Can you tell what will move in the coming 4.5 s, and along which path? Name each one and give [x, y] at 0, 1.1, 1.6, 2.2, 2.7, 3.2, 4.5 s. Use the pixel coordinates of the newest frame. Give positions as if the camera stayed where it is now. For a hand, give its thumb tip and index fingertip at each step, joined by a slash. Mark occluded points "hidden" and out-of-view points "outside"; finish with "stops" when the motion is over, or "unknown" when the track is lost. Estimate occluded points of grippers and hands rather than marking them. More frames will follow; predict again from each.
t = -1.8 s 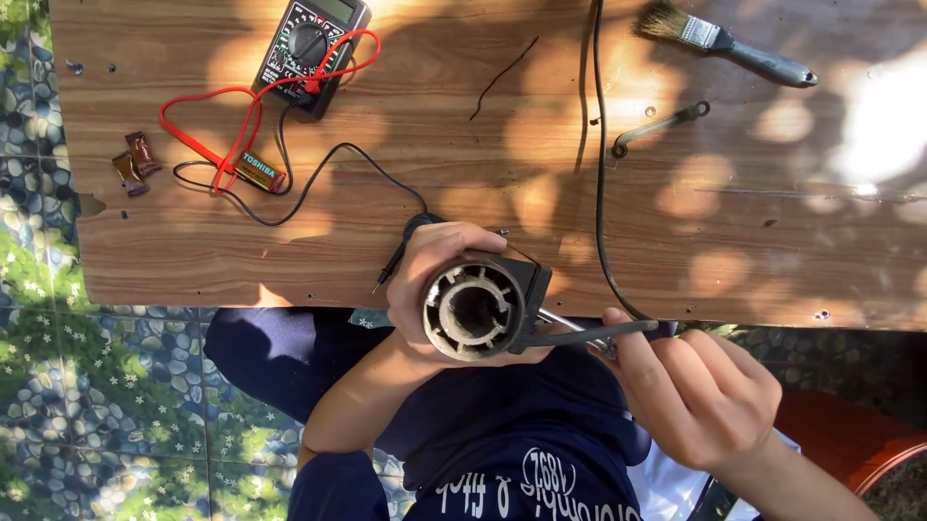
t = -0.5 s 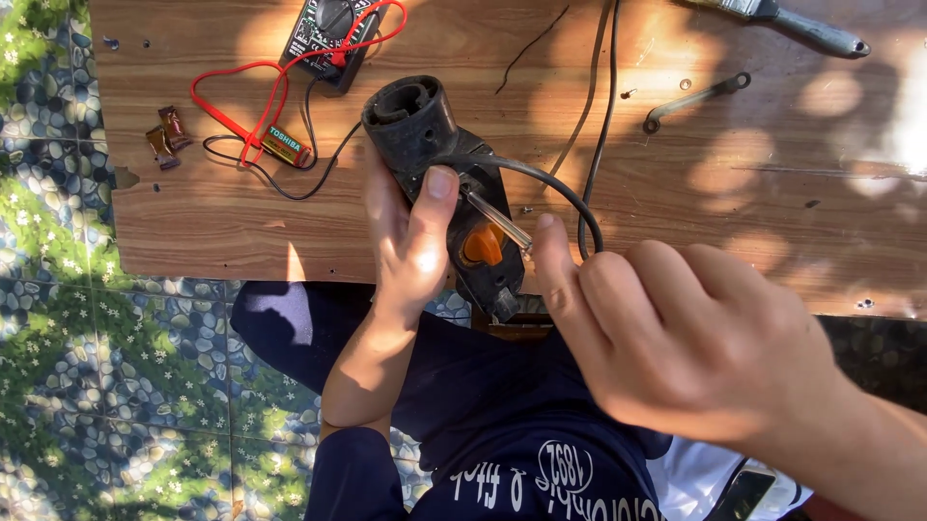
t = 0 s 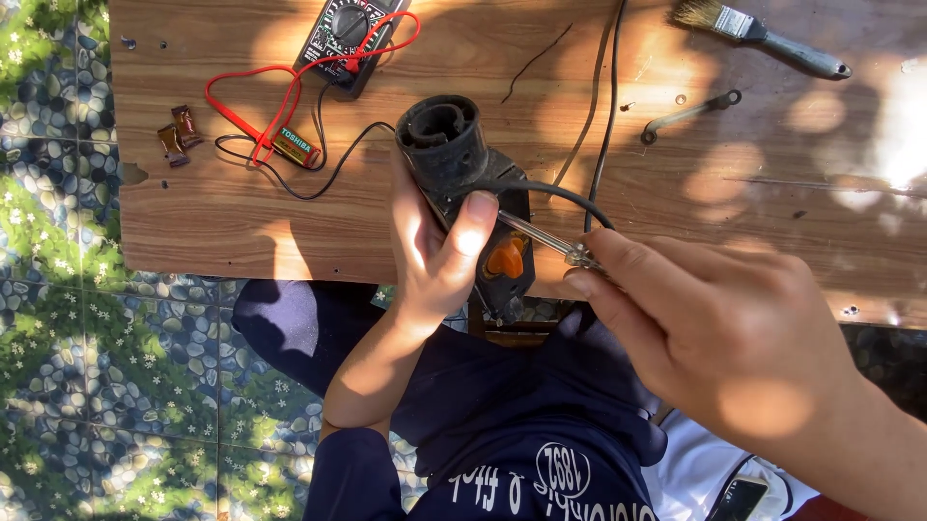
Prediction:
black plastic fan housing with orange knob and cord: [475, 205] [492, 229] [478, 224] [474, 218] [472, 214] [479, 215] [473, 220]
clear-handled tester screwdriver: [579, 256] [610, 298] [579, 310] [575, 303] [587, 313] [579, 312] [576, 317]
left hand: [483, 202]/[454, 132] [532, 264]/[461, 182] [497, 254]/[459, 172] [485, 245]/[438, 160] [473, 223]/[437, 150] [481, 225]/[448, 151] [476, 236]/[444, 153]
right hand: [596, 271]/[598, 232] [629, 288]/[633, 265] [599, 297]/[619, 268] [594, 328]/[596, 289] [581, 339]/[612, 308] [575, 349]/[610, 337] [601, 353]/[633, 351]

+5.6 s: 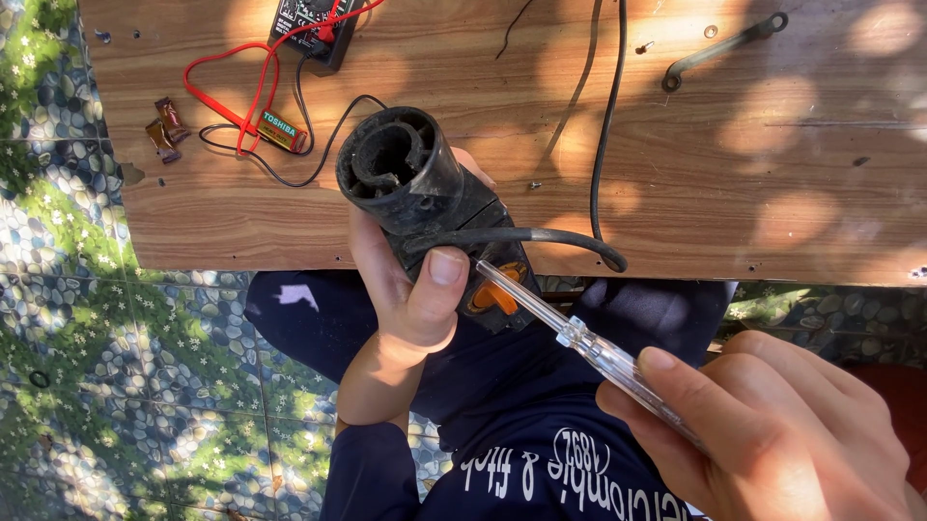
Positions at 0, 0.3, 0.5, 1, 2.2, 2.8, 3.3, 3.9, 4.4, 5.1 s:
black plastic fan housing with orange knob and cord: [446, 220] [448, 220] [450, 219] [454, 220] [460, 208] [458, 203] [458, 206] [469, 207] [459, 199] [457, 203]
clear-handled tester screwdriver: [587, 343] [600, 340] [604, 340] [614, 331] [582, 318] [582, 315] [575, 312] [600, 309] [581, 310] [577, 306]
left hand: [456, 252]/[419, 147] [458, 252]/[424, 144] [462, 251]/[427, 148] [469, 254]/[429, 149] [468, 226]/[424, 140] [466, 225]/[417, 137] [468, 228]/[417, 135] [480, 233]/[430, 140] [463, 225]/[417, 129] [465, 225]/[421, 132]
right hand: [613, 386]/[662, 355] [627, 370]/[667, 346] [627, 373]/[682, 334] [635, 360]/[691, 329] [619, 368]/[627, 341] [583, 365]/[657, 328] [620, 316]/[621, 318] [625, 315]/[647, 307] [626, 316]/[642, 327] [652, 297]/[646, 331]

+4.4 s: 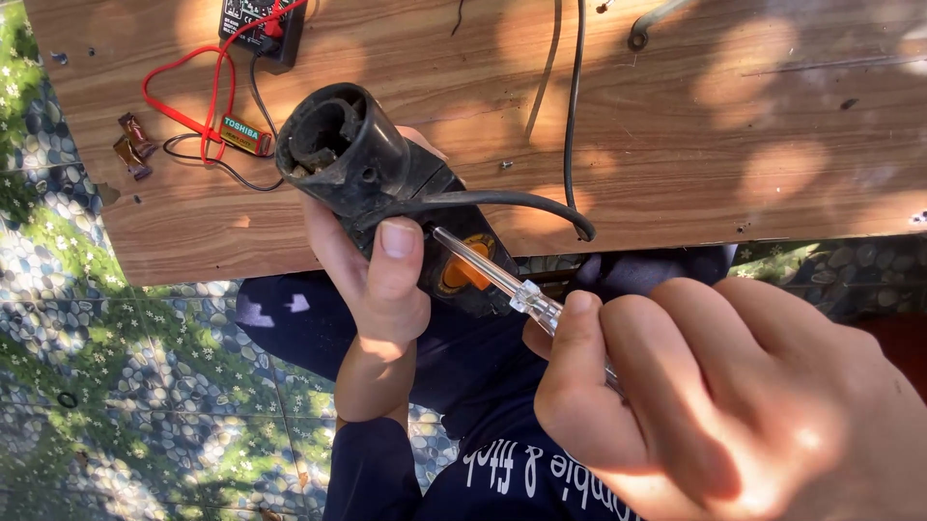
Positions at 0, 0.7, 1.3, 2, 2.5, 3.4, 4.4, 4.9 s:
black plastic fan housing with orange knob and cord: [403, 200] [403, 204] [407, 205] [373, 219] [392, 241] [410, 240] [298, 193] [333, 182]
clear-handled tester screwdriver: [539, 307] [533, 304] [543, 279] [558, 293] [583, 296] [626, 273] [545, 283] [484, 214]
left hand: [408, 228]/[351, 128] [412, 227]/[355, 131] [413, 229]/[355, 137] [429, 243]/[320, 157] [466, 255]/[310, 172] [475, 258]/[370, 174] [368, 225]/[243, 129] [321, 138]/[297, 69]
right hand: [586, 309]/[601, 321] [610, 288]/[605, 325] [565, 285]/[620, 329] [580, 300]/[603, 278] [579, 297]/[603, 282] [626, 280]/[656, 262] [542, 305]/[564, 258] [494, 271]/[552, 210]

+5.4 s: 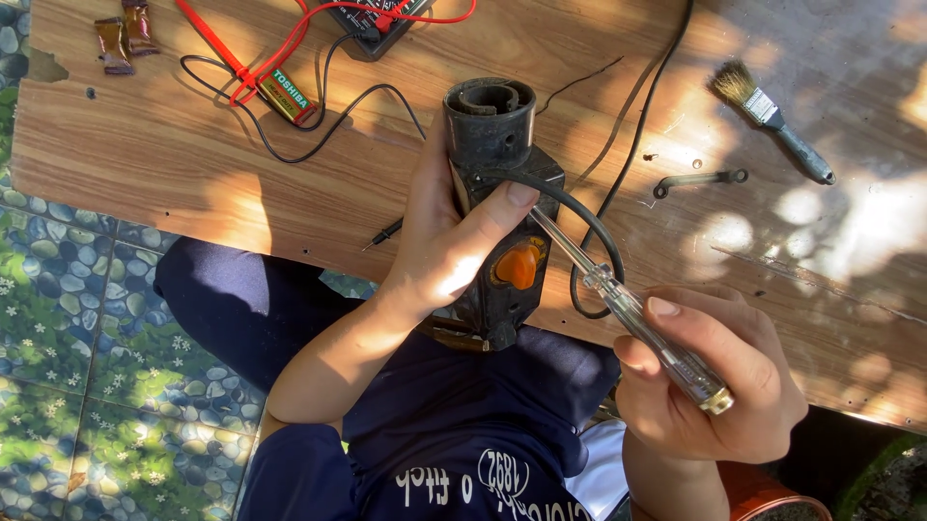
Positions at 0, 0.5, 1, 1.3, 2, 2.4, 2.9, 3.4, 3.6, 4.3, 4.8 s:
black plastic fan housing with orange knob and cord: [504, 220] [501, 218] [494, 216] [502, 216] [610, 245] [660, 228] [636, 180] [656, 177] [651, 185] [561, 215] [527, 214]
clear-handled tester screwdriver: [620, 301] [614, 292] [623, 257] [647, 231] [711, 268] [709, 271] [691, 311] [579, 399] [602, 350] [711, 318] [762, 327]
left hand: [528, 194]/[516, 111] [527, 188]/[514, 104] [517, 179]/[506, 117] [535, 175]/[512, 130] [722, 210]/[660, 188] [751, 215]/[707, 162] [682, 212]/[720, 128] [682, 198]/[776, 146] [678, 227]/[779, 143] [658, 241]/[631, 194] [610, 270]/[606, 180]
right hand: [628, 321]/[676, 311] [610, 310]/[677, 303] [705, 314]/[695, 273] [688, 250]/[728, 238] [758, 286]/[741, 271] [722, 287]/[749, 278] [712, 330]/[713, 315] [567, 407]/[560, 392] [582, 355]/[577, 339] [692, 338]/[722, 320] [788, 349]/[797, 331]

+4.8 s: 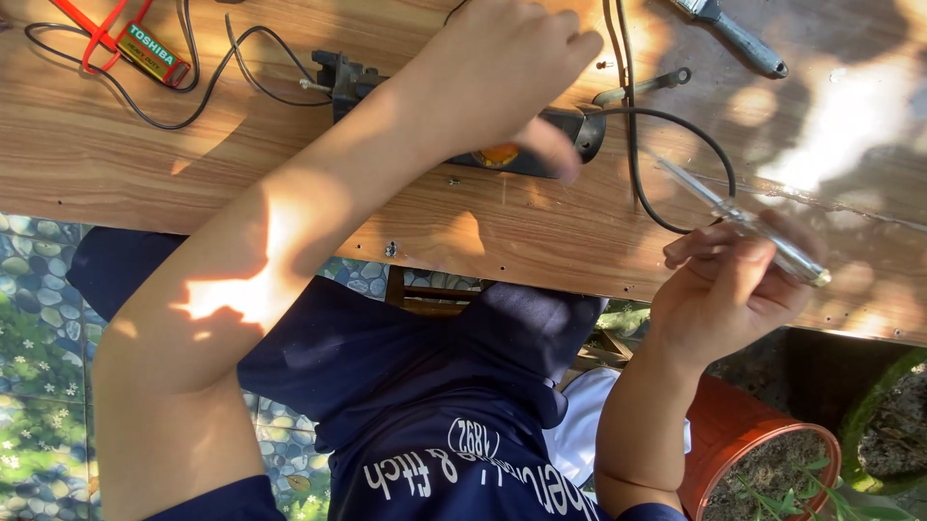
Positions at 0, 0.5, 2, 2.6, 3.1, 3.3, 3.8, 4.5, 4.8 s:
black plastic fan housing with orange knob and cord: [463, 130] [446, 92] [440, 82] [440, 61] [432, 12] [442, 27] [438, 9] [439, 15] [442, 4]
clear-handled tester screwdriver: [739, 220] [706, 204] [604, 142] [623, 87] [634, 95] [621, 107] [629, 117] [608, 110] [627, 94]
left hand: [567, 183]/[547, 72] [548, 124]/[527, 86] [506, 135]/[532, 71] [596, 176]/[563, 67] [619, 82]/[645, 30] [607, 109]/[613, 68] [593, 87]/[635, 63] [602, 112]/[610, 56] [612, 99]/[646, 44]
right hand: [769, 239]/[780, 218] [756, 223]/[745, 197] [594, 149]/[630, 122] [629, 86]/[658, 41] [627, 117]/[680, 104] [627, 129]/[670, 138] [628, 169]/[712, 108] [627, 162]/[706, 110] [646, 122]/[687, 92]

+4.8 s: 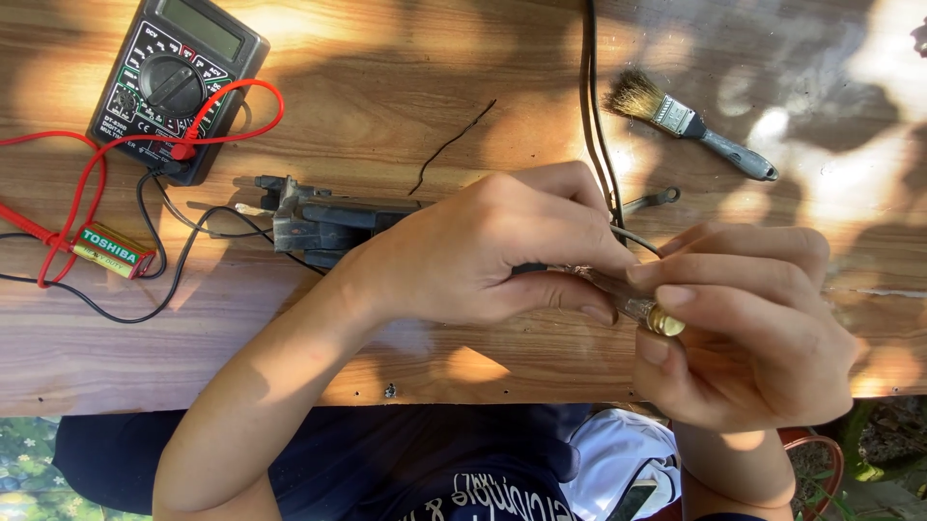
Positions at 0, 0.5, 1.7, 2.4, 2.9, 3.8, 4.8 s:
clear-handled tester screwdriver: [611, 288] [597, 285] [606, 295] [595, 300] [588, 286] [595, 290] [602, 295]
left hand: [599, 320]/[630, 281] [603, 329]/[605, 283] [606, 345]/[635, 302] [602, 351]/[605, 309] [600, 338]/[601, 292] [592, 330]/[608, 287] [588, 319]/[596, 277]
right hand: [635, 319]/[675, 300] [617, 369]/[663, 295] [631, 344]/[668, 335] [607, 389]/[612, 341] [605, 353]/[634, 321] [581, 320]/[650, 309] [628, 362]/[677, 301]

